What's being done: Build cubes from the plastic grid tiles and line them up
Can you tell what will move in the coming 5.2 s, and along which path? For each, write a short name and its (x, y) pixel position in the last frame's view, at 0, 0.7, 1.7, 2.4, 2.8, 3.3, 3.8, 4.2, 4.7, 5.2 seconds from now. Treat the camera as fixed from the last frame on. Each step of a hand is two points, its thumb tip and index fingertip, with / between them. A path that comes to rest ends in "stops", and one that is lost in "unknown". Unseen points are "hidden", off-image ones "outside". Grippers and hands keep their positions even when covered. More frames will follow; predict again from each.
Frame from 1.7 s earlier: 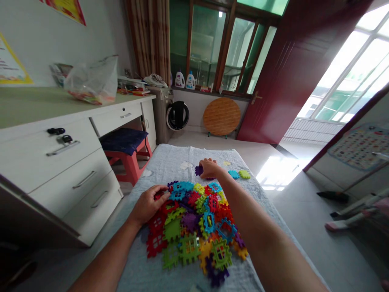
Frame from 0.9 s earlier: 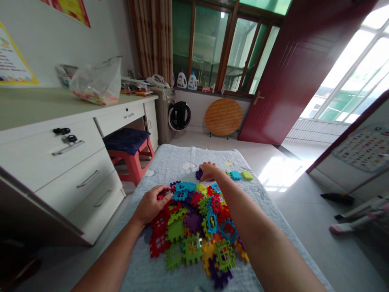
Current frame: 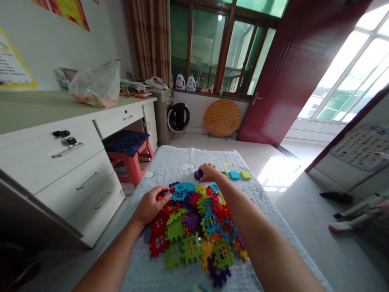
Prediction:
light blue grid tile: hidden (216, 185) (237, 197) hidden hidden (237, 186) (233, 199) (233, 199) (234, 191) (232, 191)
right hand: (201, 181)/(199, 173) (218, 187)/(212, 182) (237, 199)/(232, 197) (212, 210)/(209, 193) (217, 202)/(212, 196) (240, 187)/(238, 185) (236, 197)/(234, 191) (231, 206)/(231, 197) (232, 199)/(233, 187) (232, 194)/(233, 187)

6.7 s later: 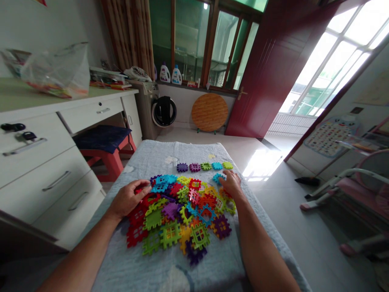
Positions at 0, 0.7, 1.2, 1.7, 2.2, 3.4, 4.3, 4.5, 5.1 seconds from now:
light blue grid tile: (219, 178) (219, 178) (220, 164) (216, 163) stops
red open frame tile: (228, 192) (228, 192) (228, 192) (228, 192) (228, 192) (228, 192) (210, 174) (215, 178) (231, 190)
right hand: (220, 178)/(222, 173) (217, 182)/(221, 174) (218, 165)/(224, 161) (214, 161)/(221, 161) (219, 170)/(213, 159) (214, 177)/(209, 165) (216, 175)/(212, 170) (221, 177)/(216, 174) (202, 192)/(200, 180)

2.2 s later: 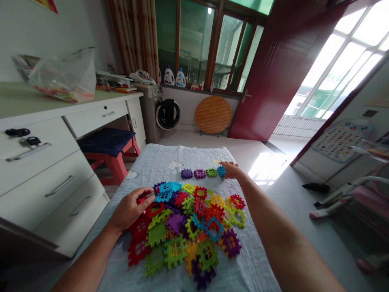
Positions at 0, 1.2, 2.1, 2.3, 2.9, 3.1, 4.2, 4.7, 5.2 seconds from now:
red open frame tile: (237, 201) (237, 201) (217, 182) (221, 186) (238, 200) stops
red window grid tile: (200, 193) (200, 193) hidden hidden (206, 193) (223, 183) (188, 168) (174, 173) (174, 172)
right hand: (226, 177)/(219, 165) (221, 185)/(215, 172) (222, 184)/(218, 178) (228, 185)/(222, 181) (209, 202)/(206, 189) (220, 189)/(222, 179) (187, 176)/(188, 165) (173, 181)/(174, 170) (176, 178)/(175, 166)

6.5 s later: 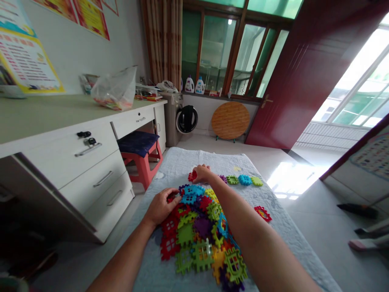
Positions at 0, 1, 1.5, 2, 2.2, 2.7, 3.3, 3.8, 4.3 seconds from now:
red open frame tile: (263, 213) (263, 213) (263, 213) (264, 207) (263, 204) (252, 205) hidden hidden hidden
red window grid tile: hidden hidden hidden hidden hidden hidden hidden (240, 223) (243, 216)
orange grid tile: (238, 222) (238, 222) (238, 222) (238, 222) (238, 222) (238, 222) (243, 223) (262, 206) (261, 232)
right hand: (193, 184)/(194, 175) (207, 185)/(204, 175) (258, 186)/(254, 176) (262, 212)/(258, 205) (266, 201)/(259, 198) (250, 202)/(248, 199) (241, 216)/(241, 218) (257, 197)/(255, 194) (250, 205)/(243, 201)

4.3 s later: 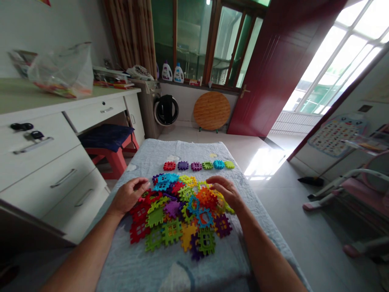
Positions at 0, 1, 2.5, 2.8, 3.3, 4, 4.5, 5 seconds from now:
red window grid tile: (213, 195) (219, 186) (210, 202) (209, 203) (207, 185) (183, 196) (182, 196) (183, 192)
left hand: (149, 185)/(148, 182) (149, 185)/(148, 182) (150, 185)/(148, 183) (150, 185)/(148, 182) (154, 184)/(152, 180) (181, 206)/(185, 187) (178, 208)/(184, 188) (187, 202)/(186, 187)
right hand: (216, 184)/(211, 182) (223, 185)/(218, 179) (214, 198)/(211, 198) (207, 209)/(211, 199) (205, 193)/(204, 180) (183, 207)/(180, 187) (189, 205)/(183, 187) (189, 202)/(188, 178)

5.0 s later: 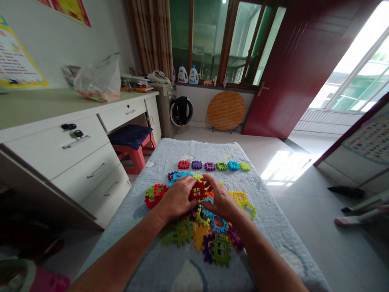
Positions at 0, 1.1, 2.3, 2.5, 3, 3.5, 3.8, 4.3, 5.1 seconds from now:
red window grid tile: (197, 191) (196, 193) (184, 162) stops
left hand: (201, 201)/(200, 186) (200, 202)/(199, 185) (182, 168)/(184, 161) (182, 168)/(184, 161) (181, 169)/(185, 162) (182, 167)/(188, 155) (174, 169)/(175, 155) (157, 181)/(161, 177) (162, 189)/(163, 183)
right hand: (203, 202)/(203, 177) (205, 199)/(201, 182) (219, 184)/(218, 171) (220, 185)/(217, 172) (220, 185)/(217, 172) (224, 180)/(223, 170) (232, 174)/(232, 168) (212, 191)/(209, 187) (218, 187)/(215, 185)

